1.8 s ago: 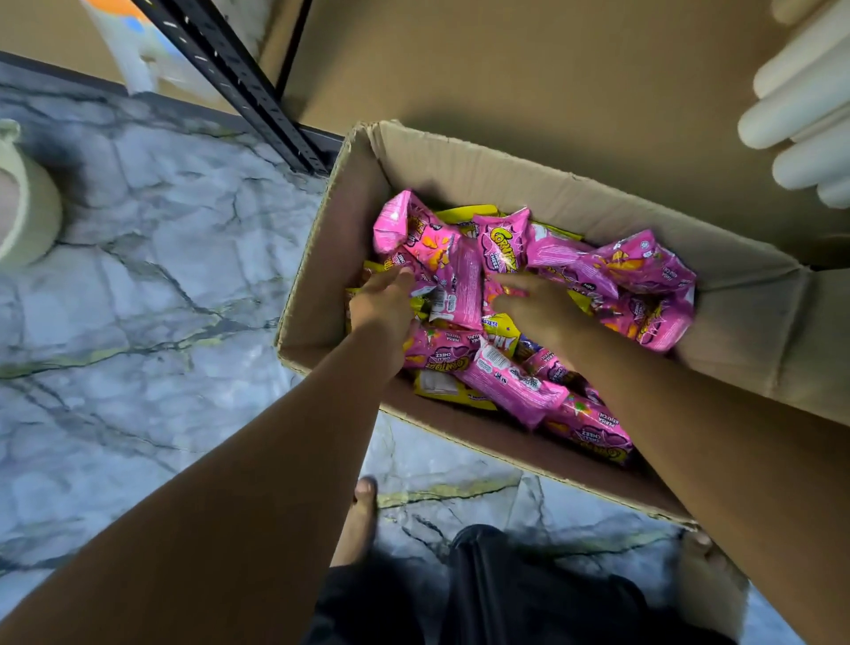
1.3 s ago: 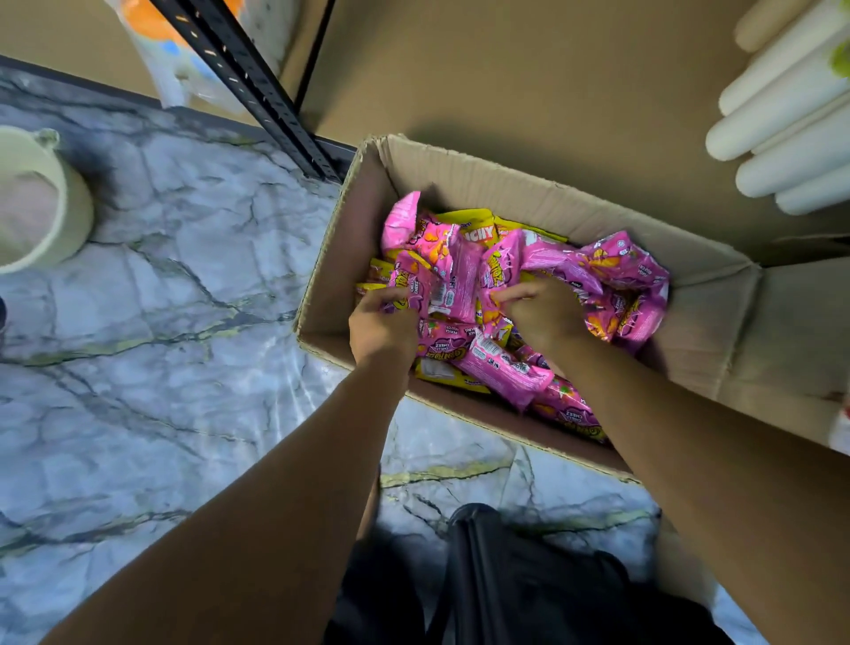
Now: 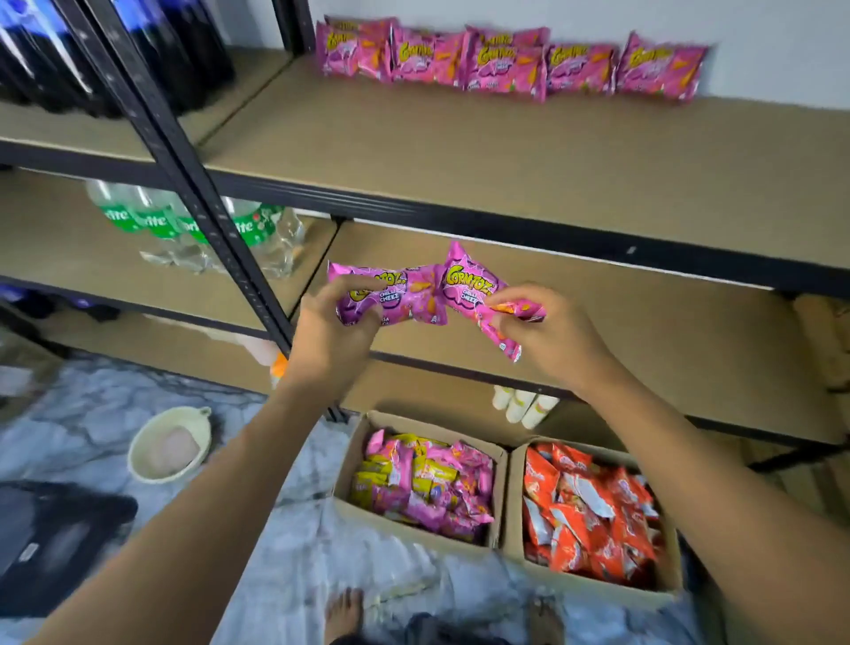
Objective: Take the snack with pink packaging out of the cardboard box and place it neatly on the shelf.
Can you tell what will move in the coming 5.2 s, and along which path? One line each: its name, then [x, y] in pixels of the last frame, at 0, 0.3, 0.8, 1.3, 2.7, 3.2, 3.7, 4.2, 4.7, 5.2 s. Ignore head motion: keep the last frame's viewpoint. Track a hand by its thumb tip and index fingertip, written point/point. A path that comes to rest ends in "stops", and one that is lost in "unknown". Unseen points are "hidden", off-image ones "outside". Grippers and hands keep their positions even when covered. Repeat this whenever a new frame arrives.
pink Corntoz snack packet: [388, 294] [432, 164] [544, 121] [577, 82] [582, 76] stops
pink Corntoz snack packet: [483, 299] [558, 179] [676, 133] [672, 94] [664, 77] [676, 80] stops
pink Corntoz snack packet: [428, 57] [428, 57] [428, 57] [428, 57] [428, 57] [428, 57] [429, 75] [428, 62] stops
left hand: [375, 307]/[383, 288] [420, 174]/[428, 151] [536, 119]/[544, 96] [570, 90]/[584, 63] [571, 83]/[568, 52] [500, 87]/[494, 61] [412, 100]/[426, 92] [404, 49]/[424, 57] [422, 69]/[430, 44] [433, 70]/[433, 45]
right hand: [489, 316]/[483, 302] [584, 201]/[570, 196] [706, 146]/[697, 112] [700, 106]/[689, 82] [693, 71]/[685, 67] [571, 58]/[569, 46] [488, 83]/[479, 76] [490, 92]/[478, 84] [497, 84]/[485, 77] [500, 85]/[481, 53]

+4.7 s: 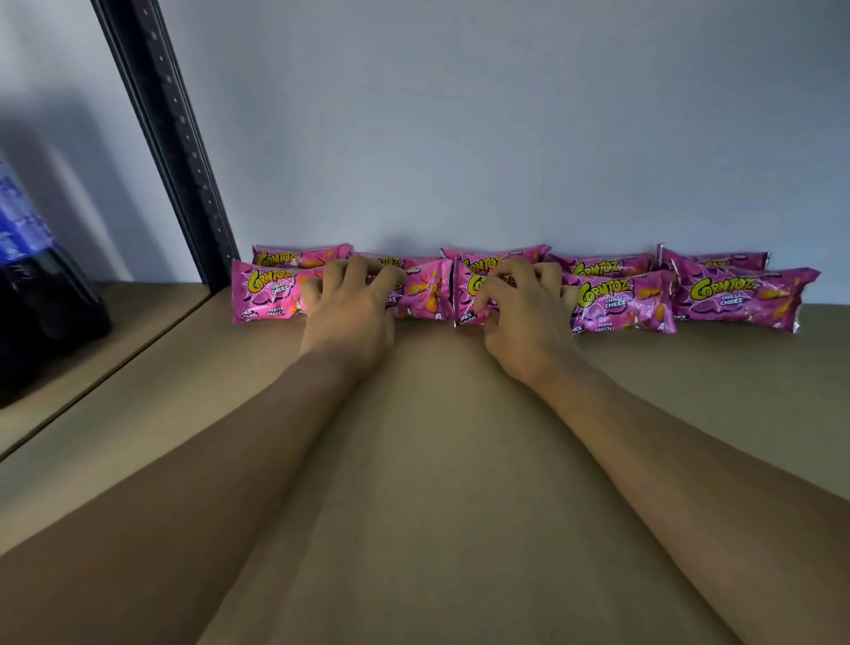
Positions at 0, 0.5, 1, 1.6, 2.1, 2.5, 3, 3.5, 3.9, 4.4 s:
pink Corntoz snack packet: [622, 302] [622, 302] [622, 302] [612, 299] [610, 294] [616, 298] [612, 296] [617, 301] [641, 322] [641, 322]
left hand: [388, 307]/[397, 276] [404, 306]/[401, 276] [411, 315]/[408, 282] [499, 314]/[501, 294] [493, 316]/[495, 293] [468, 311]/[456, 287] [410, 316]/[400, 272] [423, 330]/[408, 296] [427, 450]/[410, 425] outside
right hand: [498, 317]/[479, 311] [501, 317]/[468, 282] [487, 308]/[476, 281] [609, 324]/[605, 300] [610, 325]/[611, 302] [602, 321]/[612, 303] [597, 320]/[609, 299] [604, 317]/[612, 303] [497, 445]/[493, 422] outside

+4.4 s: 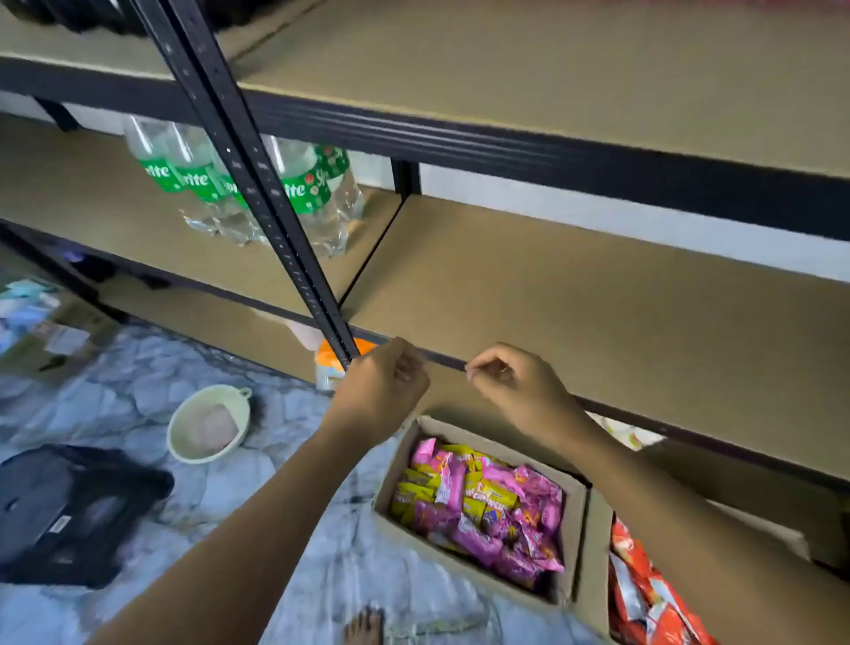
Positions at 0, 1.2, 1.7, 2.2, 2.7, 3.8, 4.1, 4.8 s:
pink Corntoz snack packet: [433, 517] [446, 520] [437, 512] [437, 503] [427, 504] [378, 203] outside outside
pink Corntoz snack packet: [477, 540] [468, 536] [464, 540] [458, 545] [461, 536] [576, 169] hidden outside
left hand: [422, 371]/[422, 369] [441, 527]/[448, 521] [426, 519]/[434, 519] [429, 509]/[437, 507] [425, 508]/[432, 499] [404, 243]/[404, 173] [402, 35]/outside outside
right hand: [471, 377]/[466, 379] [474, 540]/[467, 535] [469, 544]/[471, 522] [469, 551]/[479, 534] [469, 546]/[464, 530] [552, 255]/[533, 213] [656, 29]/outside outside

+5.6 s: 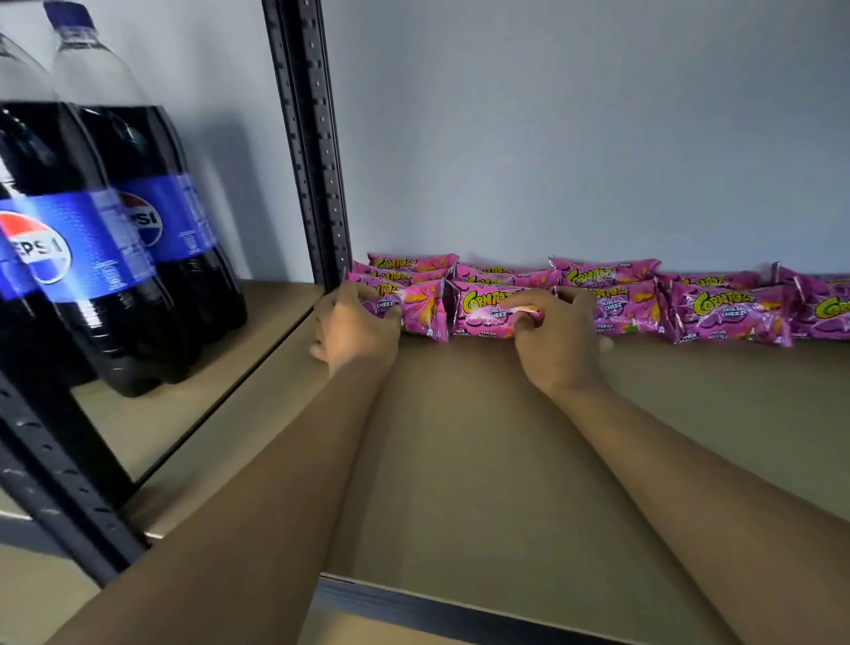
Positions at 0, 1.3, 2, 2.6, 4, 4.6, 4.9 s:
left hand: [396, 303]/[374, 296] [405, 352]/[380, 348] outside outside outside outside outside
right hand: [525, 318]/[503, 302] [537, 300]/[527, 282] outside outside outside outside outside

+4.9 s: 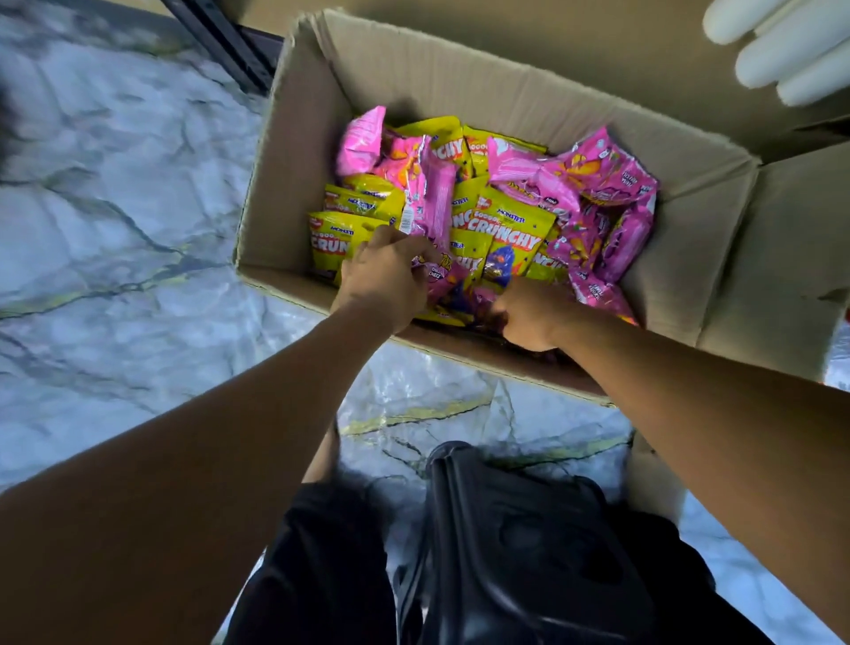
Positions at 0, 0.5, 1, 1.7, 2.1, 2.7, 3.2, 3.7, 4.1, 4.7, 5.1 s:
pink Corntoz snack packet: [436, 277] [404, 101] hidden hidden hidden hidden hidden hidden hidden hidden hidden
pink Corntoz snack packet: [489, 309] [568, 209] hidden hidden hidden hidden hidden hidden hidden hidden hidden
left hand: [426, 268]/[438, 256] [403, 137]/[428, 104] unknown
right hand: [510, 325]/[493, 316] [585, 232]/[547, 149] unknown

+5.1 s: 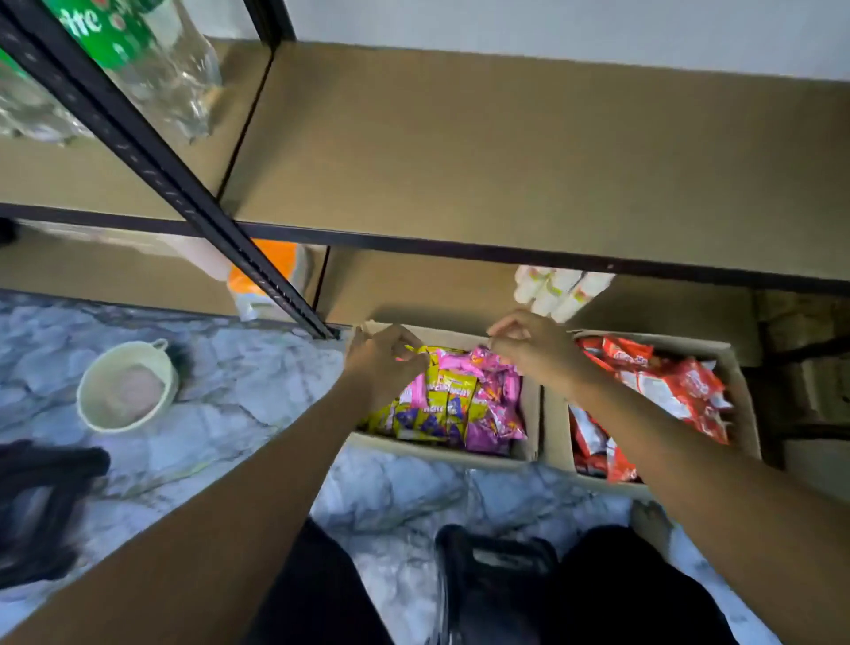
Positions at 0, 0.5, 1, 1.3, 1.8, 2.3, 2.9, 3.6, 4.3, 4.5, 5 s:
pink Corntoz snack packet: [460, 363] [460, 363] [460, 363] [465, 362] [468, 366] [451, 364] [422, 297] outside hidden hidden hidden
pink Corntoz snack packet: [491, 359] [491, 359] [491, 359] [492, 359] [483, 358] [481, 349] [478, 279] outside hidden outside outside
left hand: [434, 358]/[424, 351] [441, 415]/[441, 411] [471, 399]/[473, 391] [459, 379]/[464, 368] [448, 386]/[463, 372] [439, 382]/[446, 366] [392, 297]/[402, 286] outside unknown
right hand: [487, 345]/[487, 339] [491, 394]/[492, 394] [506, 420]/[500, 409] [497, 388]/[488, 379] [490, 386]/[480, 371] [488, 375]/[475, 368] [493, 305]/[467, 282] outside unknown

